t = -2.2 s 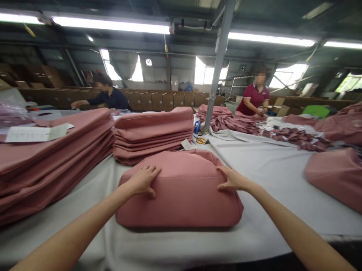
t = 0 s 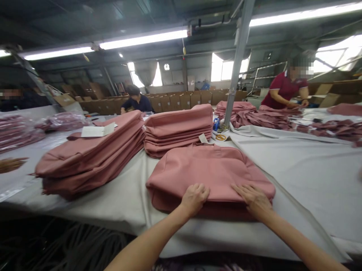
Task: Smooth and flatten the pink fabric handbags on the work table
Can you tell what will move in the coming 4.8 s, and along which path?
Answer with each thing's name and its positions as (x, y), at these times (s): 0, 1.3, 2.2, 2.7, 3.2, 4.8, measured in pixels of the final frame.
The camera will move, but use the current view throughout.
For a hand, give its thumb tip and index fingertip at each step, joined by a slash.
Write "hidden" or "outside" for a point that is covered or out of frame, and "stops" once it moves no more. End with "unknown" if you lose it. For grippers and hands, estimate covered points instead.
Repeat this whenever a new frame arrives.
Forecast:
pink fabric handbag: (209, 177) (212, 184) (214, 187) (196, 184) (200, 187) (197, 185)
left hand: (202, 195)/(207, 191) (156, 208)/(166, 199) (179, 211)/(183, 202) (196, 206)/(208, 197) unknown
right hand: (251, 201)/(231, 186) (260, 215)/(240, 203) (259, 217)/(240, 206) (252, 215)/(240, 200) (268, 206)/(256, 199) (261, 221)/(260, 208)

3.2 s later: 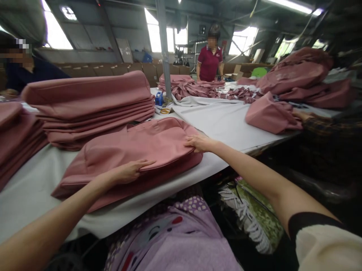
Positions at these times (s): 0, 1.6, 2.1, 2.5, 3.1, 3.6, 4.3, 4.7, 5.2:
pink fabric handbag: (136, 158) (132, 157) (153, 155) (156, 153) (152, 155) (145, 157) (147, 160) (142, 158) (140, 160)
right hand: (195, 151)/(187, 149) (191, 164)/(190, 155) (178, 159)/(175, 150) (185, 165)/(180, 158) (184, 164)/(179, 161) (177, 162)/(176, 152) (176, 165)/(173, 155) (183, 181)/(172, 163) (185, 172)/(171, 163)

